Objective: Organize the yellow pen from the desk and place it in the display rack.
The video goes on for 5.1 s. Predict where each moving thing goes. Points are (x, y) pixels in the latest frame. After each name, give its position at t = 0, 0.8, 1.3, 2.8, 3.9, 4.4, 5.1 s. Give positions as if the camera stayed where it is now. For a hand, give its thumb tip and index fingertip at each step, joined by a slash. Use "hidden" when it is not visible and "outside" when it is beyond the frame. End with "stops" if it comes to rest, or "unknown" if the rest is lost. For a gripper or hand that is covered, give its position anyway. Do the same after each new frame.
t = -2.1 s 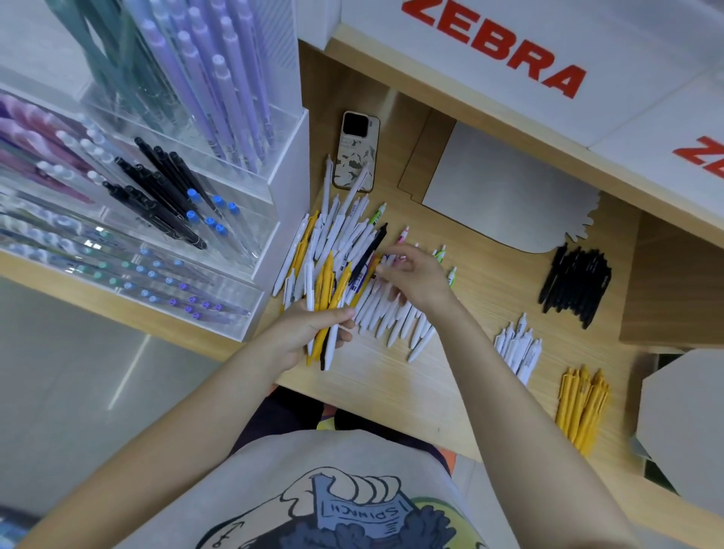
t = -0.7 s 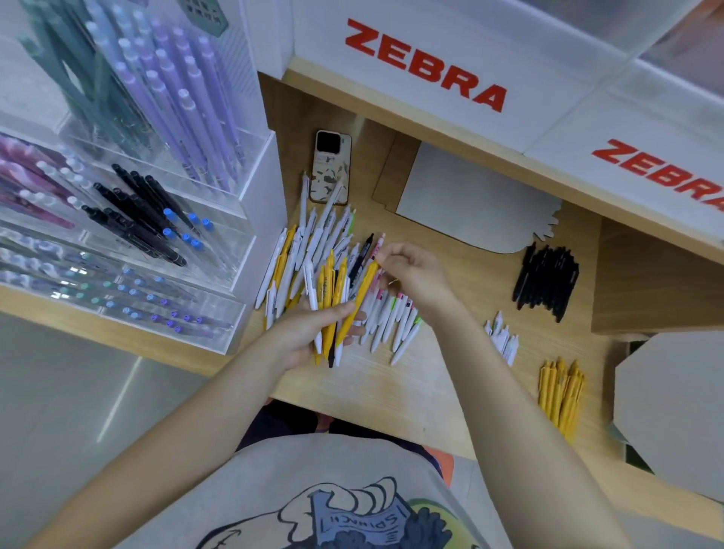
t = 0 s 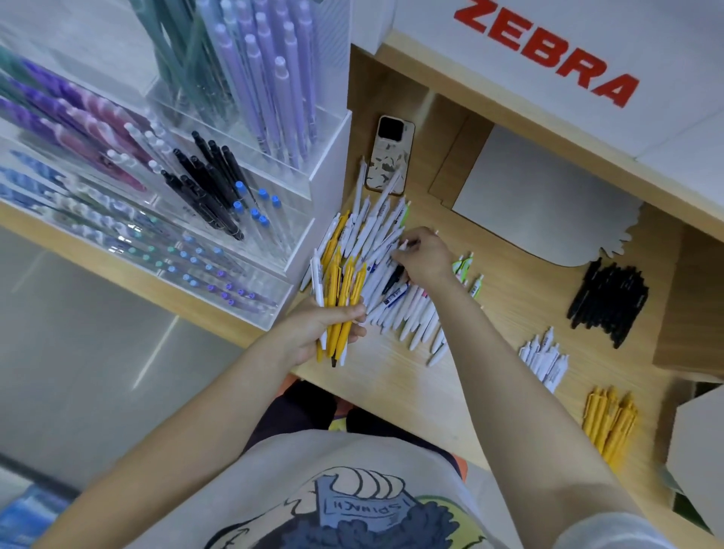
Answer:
bunch of yellow pens: (338, 300) (453, 316) (509, 366) (571, 406) (586, 409) (525, 383) (548, 394)
yellow pen: (351, 308) (465, 331) (517, 384) (625, 449) hidden hidden hidden
white pen: (391, 263) (469, 343) (562, 398) hidden hidden hidden hidden
white pen: hidden hidden hidden (576, 426) (600, 431) (548, 401) hidden
white pen: (319, 297) (437, 309) (495, 357) (566, 395) (576, 404) (515, 377) (538, 383)
black pen: (335, 360) (428, 379) (490, 422) (560, 464) (583, 473) (536, 412) (571, 427)
left hand: (363, 310)/(362, 307) (471, 342)/(473, 336) (523, 389)/(520, 388) (588, 428)/(578, 418) (606, 428)/(600, 422) (544, 400)/(541, 391) (561, 413)/(560, 409)
right hand: (395, 249)/(404, 239) (497, 308)/(490, 312) (570, 383)/(567, 393) (625, 440)/(627, 431) (597, 442)/(599, 436) (541, 398)/(553, 395) (578, 404)/(568, 407)

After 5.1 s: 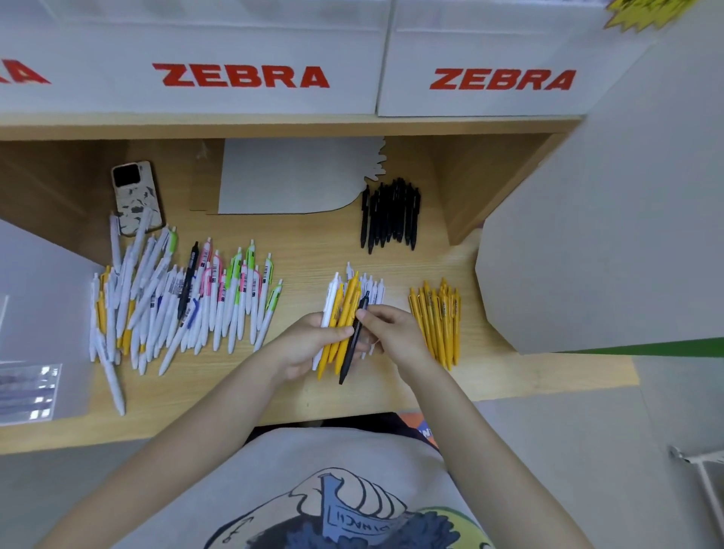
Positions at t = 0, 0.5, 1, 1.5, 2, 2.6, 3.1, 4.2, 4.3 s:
bunch of yellow pens: (340, 320) (342, 306) (346, 288) (336, 293) (344, 288) (428, 310) (442, 322) (440, 317) (440, 317)
white pen: (327, 317) (328, 304) (333, 286) (323, 292) (330, 288) (361, 308) (406, 308) (341, 310) (328, 314)
black pen: (354, 337) (399, 310) (394, 272) (405, 218) (404, 214) hidden hidden hidden hidden
left hand: (353, 331)/(362, 327) (357, 309)/(363, 304) (361, 288)/(366, 282) (352, 291)/(356, 284) (357, 286)/(365, 281) (379, 314)/(386, 317) (418, 312)/(417, 315) (348, 303)/(339, 307) (335, 306)/(326, 308)
right hand: (363, 314)/(358, 322) (392, 317)/(385, 305) (388, 286)/(393, 267) (408, 244)/(407, 269) (403, 241)/(397, 251) (426, 296)/(426, 314) (441, 314)/(455, 299) (412, 320)/(425, 309) (380, 320)/(394, 312)

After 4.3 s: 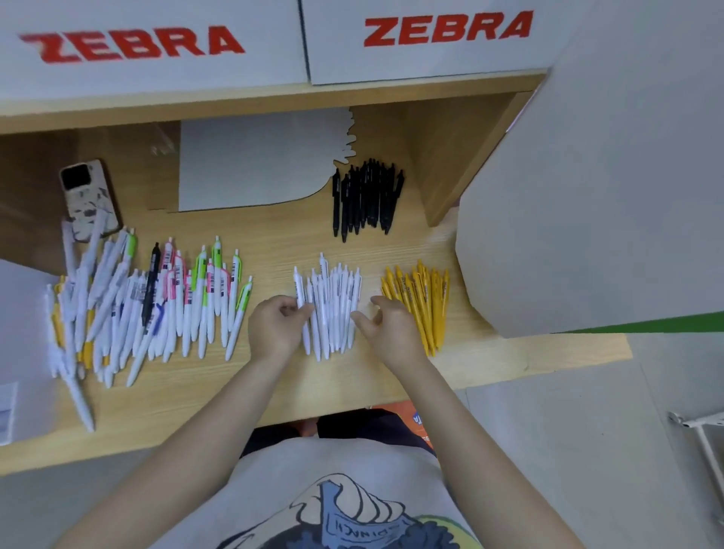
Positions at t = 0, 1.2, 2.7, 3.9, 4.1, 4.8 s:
white pen with blue clip: (143, 343) (143, 343) (143, 343) (168, 317) (165, 297) (186, 290)
white pen with pink clip: hidden hidden hidden (204, 303) (191, 285) (251, 202)
left hand: (309, 301)/(300, 304) (196, 314)/(193, 297) (165, 336)/(145, 303) (185, 312)/(192, 304) (183, 296)/(184, 290) (196, 292)/(187, 284)
right hand: (356, 312)/(372, 302) (267, 297)/(278, 280) (162, 303)/(177, 256) (179, 266)/(189, 252) (187, 301)/(202, 296) (256, 236)/(256, 235)

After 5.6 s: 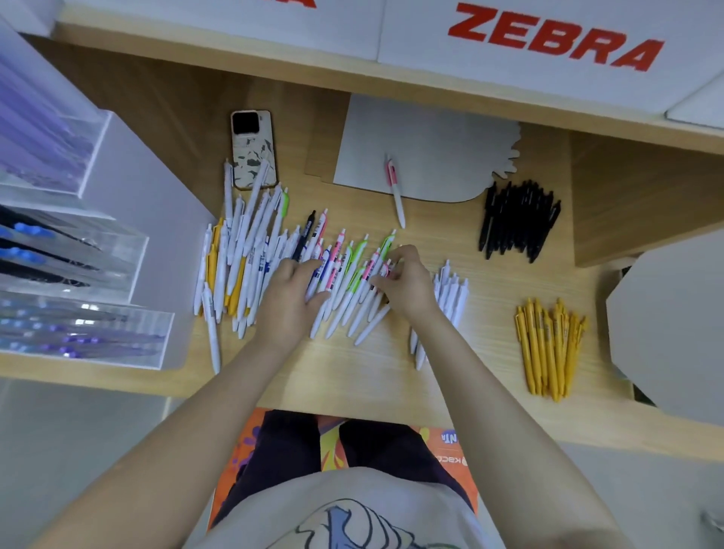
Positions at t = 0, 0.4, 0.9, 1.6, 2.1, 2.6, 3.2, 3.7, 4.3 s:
bunch of pink-and-white pens: (362, 285) (351, 293) (317, 307) (294, 316) (293, 307) (303, 305) (298, 295) (352, 259) (407, 257)
left hand: (324, 292)/(315, 261) (355, 296)/(350, 300) (325, 292)/(322, 287) (298, 297)/(309, 297) (305, 288)/(310, 286) (313, 290)/(318, 292) (311, 279)/(319, 280) (369, 252)/(387, 259) (408, 253)/(414, 262)
right hand: (374, 278)/(389, 260) (373, 250)/(375, 250) (365, 263)/(375, 254) (322, 279)/(341, 248) (345, 242)/(355, 241) (332, 259)/(352, 227) (355, 242)/(356, 234) (388, 284)/(385, 298) (420, 274)/(411, 284)

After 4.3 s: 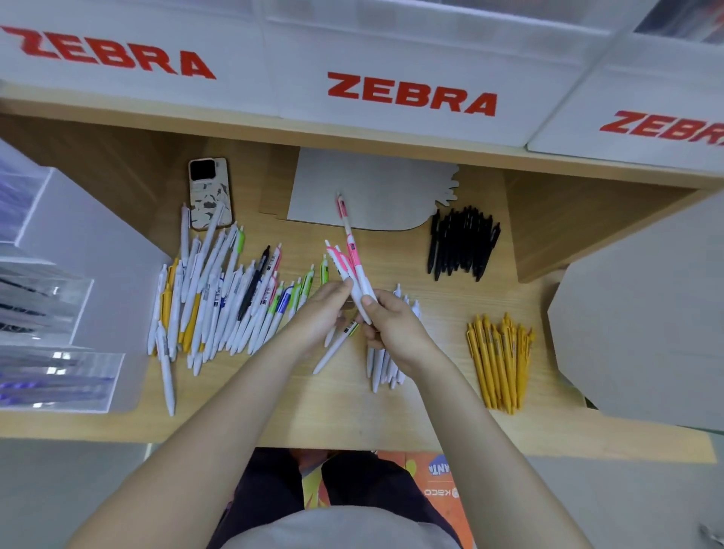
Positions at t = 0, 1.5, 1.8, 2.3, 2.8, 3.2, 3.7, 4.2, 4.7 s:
bunch of pink-and-white pens: (355, 283) (353, 227) stops
bunch of pink-and-white pens: hidden hidden hidden (267, 302) (260, 298) (236, 303) (210, 311) (230, 349) (229, 361)
white pen with green clip: (337, 344) (337, 344) (331, 349) (323, 342) (327, 335) stops
left hand: (352, 279)/(361, 287) (306, 308)/(281, 270) (293, 307)/(273, 274) (267, 320)/(252, 286) (253, 315)/(244, 297) (239, 310)/(240, 331) (222, 308)/(222, 318) (240, 340)/(250, 356) (243, 350)/(254, 353)
right hand: (364, 297)/(355, 308) (368, 267)/(374, 252) (329, 323)/(353, 318) (305, 292)/(318, 278) (274, 272)/(280, 273) (253, 280)/(275, 249) (281, 261)/(285, 259) (257, 292)/(268, 278) (258, 315)/(279, 284)

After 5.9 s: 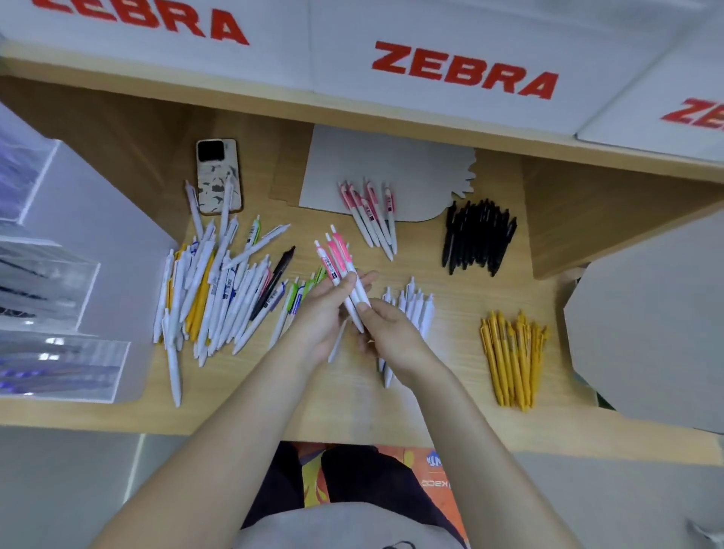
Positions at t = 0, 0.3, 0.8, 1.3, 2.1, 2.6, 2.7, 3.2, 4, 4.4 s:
white pen with blue clip: (291, 316) (291, 316) (291, 316) (291, 316) (291, 316) (291, 316) (291, 316) (291, 316) (280, 314) (265, 309)
bunch of pink-and-white pens: (345, 280) (373, 259) (384, 222) stops
left hand: (353, 277)/(366, 278) (348, 265)/(348, 268) (349, 311)/(316, 263) (344, 308)/(315, 265) (321, 383)/(300, 313) (318, 370)/(296, 311) (317, 368)/(294, 311) (288, 355)/(277, 322) (287, 328)/(291, 333) (256, 330)/(253, 308)
right hand: (360, 304)/(351, 320) (384, 280)/(377, 295) (387, 252)/(381, 251) (385, 259)/(399, 247) (324, 282)/(346, 239) (316, 274)/(338, 237) (315, 274)/(332, 251) (284, 311)/(305, 271) (289, 285)/(294, 286) (284, 290)/(290, 274)

